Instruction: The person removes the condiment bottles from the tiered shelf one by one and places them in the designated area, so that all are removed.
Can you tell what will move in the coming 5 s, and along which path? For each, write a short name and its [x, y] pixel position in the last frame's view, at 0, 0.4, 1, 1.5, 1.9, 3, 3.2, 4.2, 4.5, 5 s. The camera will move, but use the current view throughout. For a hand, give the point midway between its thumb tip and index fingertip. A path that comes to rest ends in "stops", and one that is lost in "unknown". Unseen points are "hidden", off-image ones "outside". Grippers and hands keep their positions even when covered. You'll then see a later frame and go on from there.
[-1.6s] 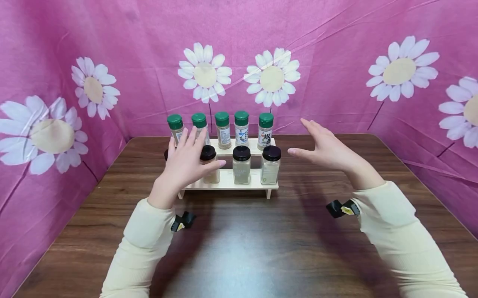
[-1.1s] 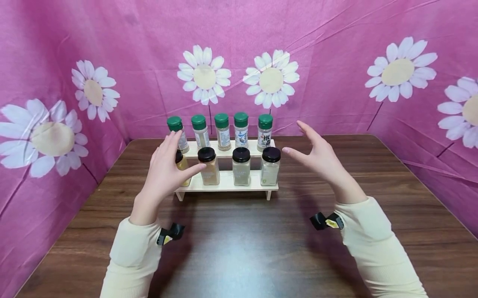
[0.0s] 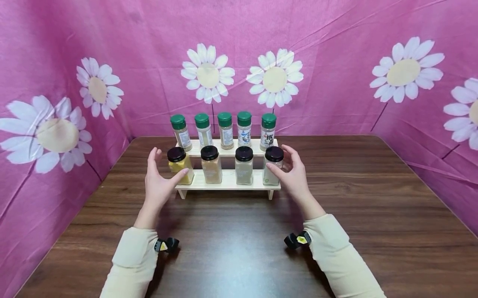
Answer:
black-lidded jar of off-white powder: [273, 166] [273, 166] [273, 166] [273, 165] [273, 165] [273, 166] [273, 166] [289, 164] [300, 163] [310, 163]
left hand: [174, 160] [176, 164] [181, 170] [185, 175] [188, 178] stops
right hand: [281, 155] [277, 161] [276, 163] [276, 164] [276, 164] [276, 165] [275, 165] [291, 163] [304, 163] [313, 162]

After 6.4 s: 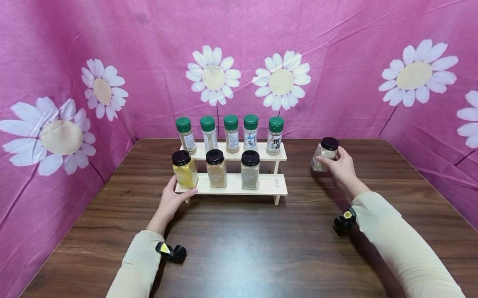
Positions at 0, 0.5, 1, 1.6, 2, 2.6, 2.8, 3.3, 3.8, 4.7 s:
black-lidded jar of off-white powder: [324, 155] [326, 154] [327, 153] [322, 152] [314, 151] [305, 151] [303, 151] stops
right hand: [328, 152] [328, 151] [332, 149] [326, 149] [319, 148] [309, 148] [306, 148] [304, 149] [304, 149] [315, 148]

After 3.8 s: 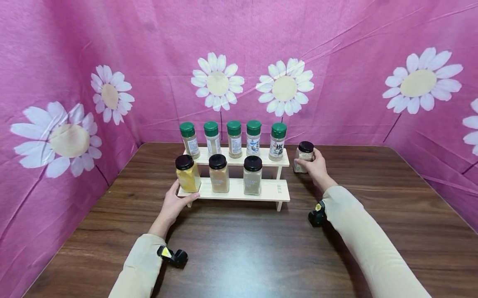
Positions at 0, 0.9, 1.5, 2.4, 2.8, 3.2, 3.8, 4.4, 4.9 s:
right hand: [307, 155] [318, 153] [321, 160] [302, 175] [284, 178] [267, 178] [256, 176] [254, 174] [253, 173]

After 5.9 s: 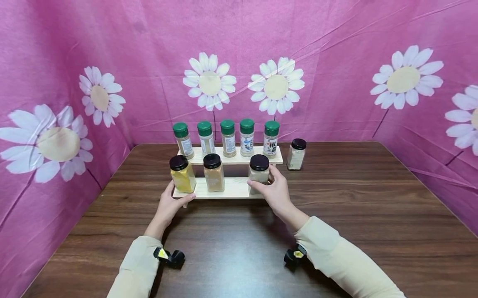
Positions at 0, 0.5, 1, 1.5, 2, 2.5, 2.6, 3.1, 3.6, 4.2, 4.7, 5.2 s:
black-lidded jar of grey-green powder: [258, 175] [274, 176] [297, 171] [315, 168] [322, 166] [326, 163] [327, 163] [327, 159] stops
right hand: [259, 174] [275, 175] [299, 171] [317, 168] [324, 166] [329, 162] [330, 162] [330, 158] stops

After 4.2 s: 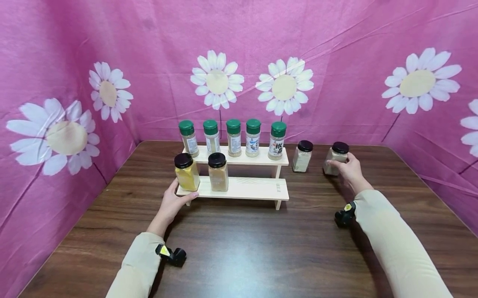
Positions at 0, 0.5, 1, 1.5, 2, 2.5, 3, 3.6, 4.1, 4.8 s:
right hand: [340, 157] [339, 157] [338, 158] [339, 154] [352, 156] [357, 164] [351, 172] [335, 177] [313, 179] [282, 177]

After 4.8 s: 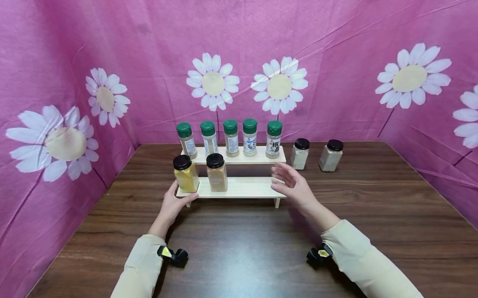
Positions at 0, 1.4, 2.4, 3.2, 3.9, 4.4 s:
black-lidded jar of tan powder: [217, 172] [217, 172] [217, 172] [217, 172] [225, 175] [236, 180]
right hand: [280, 175] [230, 176] [219, 174] [219, 173] [226, 175] [237, 179]

